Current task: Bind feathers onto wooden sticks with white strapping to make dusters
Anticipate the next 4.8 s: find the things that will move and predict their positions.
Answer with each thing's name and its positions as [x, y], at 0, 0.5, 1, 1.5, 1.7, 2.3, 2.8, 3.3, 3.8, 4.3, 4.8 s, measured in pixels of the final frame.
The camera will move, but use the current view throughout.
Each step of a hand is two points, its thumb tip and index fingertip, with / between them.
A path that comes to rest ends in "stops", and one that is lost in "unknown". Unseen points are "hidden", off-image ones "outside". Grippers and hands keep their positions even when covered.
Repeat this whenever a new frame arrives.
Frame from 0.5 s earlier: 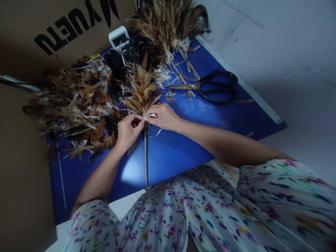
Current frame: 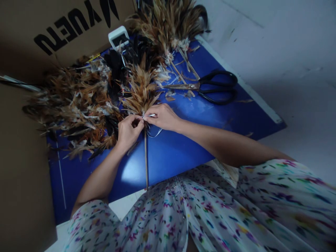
feather duster on wooden stick: [142, 94] [141, 95] [141, 94] [139, 94] [141, 95] [98, 89] [70, 84] [70, 83] [78, 89] [93, 86] [99, 85]
black-handled scissors: [204, 87] [204, 87] [204, 87] [204, 87] [204, 87] [198, 88] [213, 105] [164, 153] [159, 147] [160, 146] [160, 145]
white strapping: [155, 134] [156, 133] [153, 133] [151, 137] [156, 138] [145, 127] [138, 127] [141, 124] [140, 121] [142, 120] [142, 115]
left hand: [142, 121]/[143, 121] [139, 123]/[140, 124] [136, 122]/[137, 122] [141, 117]/[134, 117] [141, 120]/[131, 120] [113, 127]/[97, 124] [94, 124]/[82, 121] [97, 127]/[81, 120] [106, 134]/[87, 126] [114, 131]/[95, 124] [119, 133]/[100, 125]
right hand: [146, 118]/[144, 119] [148, 117]/[146, 118] [149, 116]/[147, 118] [145, 120]/[140, 123] [146, 114]/[146, 118] [210, 91]/[202, 81] [208, 121]/[204, 86] [165, 163]/[157, 142] [159, 157]/[154, 137] [161, 154]/[156, 134] [159, 152]/[155, 132]

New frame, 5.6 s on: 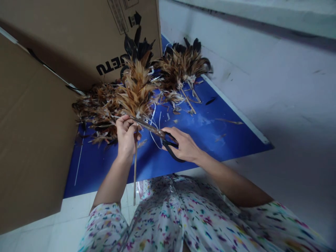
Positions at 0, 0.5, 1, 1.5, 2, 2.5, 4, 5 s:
feather duster on wooden stick: [136, 93] [110, 93] [134, 80] [160, 67] [198, 59] [217, 61] [194, 68] [122, 98]
black-handled scissors: [164, 137] [190, 127] [197, 126] stops
white strapping: [154, 118] [153, 135] [153, 135] [153, 135] [159, 128] [141, 112] [128, 125] [128, 125]
pile of loose brown feathers: [98, 111] [98, 111] [98, 111] [98, 111] [98, 111] [104, 102] [98, 114] [98, 114]
left hand: [138, 123]/[128, 118] [122, 119]/[107, 116] [142, 117]/[125, 113] [163, 132]/[162, 122] [150, 129]/[155, 121] [129, 112]/[129, 106] [157, 98]/[156, 98] [131, 112]/[131, 117]
right hand: [164, 146]/[161, 131] [192, 131]/[189, 119] [176, 136]/[172, 132] [171, 149]/[171, 146] [192, 142]/[192, 140] [199, 137]/[200, 137] [191, 138]/[188, 136] [147, 142]/[143, 140]

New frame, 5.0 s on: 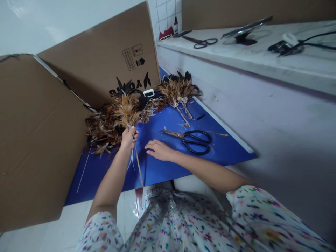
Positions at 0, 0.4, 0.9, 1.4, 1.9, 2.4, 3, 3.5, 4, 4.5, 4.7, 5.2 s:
feather duster on wooden stick: [129, 114] [107, 118] [116, 114] [136, 101] [147, 93] [142, 93] [145, 95] [143, 92] [138, 89] [138, 88] [140, 89] [136, 88]
feather duster on wooden stick: [172, 94] [172, 94] [172, 94] [172, 94] [172, 94] [174, 92] [171, 92] [162, 83] [150, 80] [152, 83] [154, 83] [156, 81]
left hand: [135, 125]/[134, 129] [110, 130]/[117, 131] [120, 128]/[124, 127] [143, 117]/[143, 117] [151, 124]/[153, 123] [155, 118]/[154, 118] [156, 116]/[155, 117] [156, 116]/[155, 116] [153, 114]/[152, 114] stops
right hand: [147, 152]/[144, 150] [130, 166]/[124, 159] [136, 142]/[134, 140] [149, 143]/[149, 141] [152, 136]/[151, 136] [177, 113]/[177, 113] [178, 110]/[178, 109] [172, 111]/[169, 110] [161, 112]/[160, 113] stops

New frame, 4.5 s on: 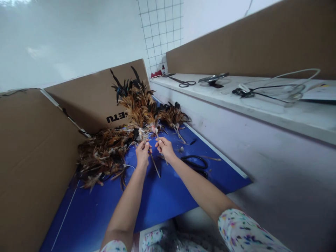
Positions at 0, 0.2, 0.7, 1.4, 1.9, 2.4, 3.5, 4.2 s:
feather duster on wooden stick: [136, 118] [138, 118] [134, 117] [133, 117] [137, 116] [141, 116] [134, 136] [78, 122]
feather duster on wooden stick: [149, 113] [150, 114] [152, 113] [150, 116] [161, 113] [166, 120] stops
left hand: [150, 141]/[149, 140] [151, 141]/[149, 140] [149, 140]/[147, 139] [146, 139]/[145, 138] [147, 139]/[147, 139] [149, 139]/[150, 139] [134, 146]/[138, 150] [83, 144]/[95, 141]
right hand: [157, 140]/[156, 140] [158, 139]/[157, 140] [158, 139]/[157, 140] [157, 142]/[155, 143] [167, 132]/[167, 133] [172, 134]/[170, 132] [146, 189]/[147, 185] [125, 211]/[118, 200]

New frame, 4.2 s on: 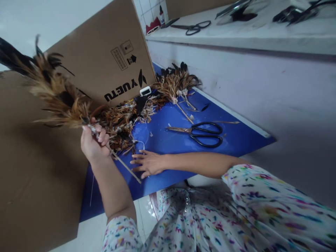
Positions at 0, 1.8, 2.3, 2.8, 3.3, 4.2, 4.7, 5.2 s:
feather duster on wooden stick: [66, 102] [57, 111] [59, 110] [60, 109] [83, 104] [127, 107] [131, 104] [132, 104]
white strapping: [142, 145] [170, 144] stops
pile of loose brown feathers: [118, 124] [115, 123] [118, 123] [119, 124] [105, 130] stops
small tuft of brown feathers: hidden hidden hidden hidden [113, 117] [145, 100] [138, 111] [138, 112]
left hand: [82, 126]/[94, 121] [71, 125]/[84, 123] [71, 126]/[85, 123] [74, 125]/[86, 121] [94, 121]/[102, 120] [132, 120]/[134, 122] [134, 119]/[137, 122] [140, 121]/[141, 124]
right hand: [141, 179]/[133, 171] [130, 134]/[129, 137] unknown

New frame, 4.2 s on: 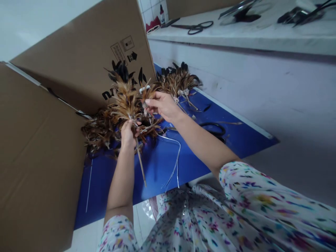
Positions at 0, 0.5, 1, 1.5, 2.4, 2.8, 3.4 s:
feather duster on wooden stick: [127, 105] [132, 102] [133, 102] [126, 102] [115, 102] [118, 103] [129, 98]
small tuft of brown feathers: [148, 98] [140, 110] [139, 111] hidden hidden hidden hidden
small tuft of brown feathers: hidden hidden hidden hidden [150, 112] [139, 107] [136, 113]
left hand: [133, 119]/[134, 121] [135, 118]/[138, 122] [141, 120]/[142, 124] [136, 118]/[137, 123] [126, 118]/[126, 120] [130, 118]/[129, 122] [137, 120]/[136, 123]
right hand: [143, 103]/[147, 102] [135, 118]/[139, 116] [138, 117]/[139, 117] [143, 110]/[143, 110] [153, 124]/[151, 125] [144, 106]/[141, 107] [138, 120]/[136, 119]

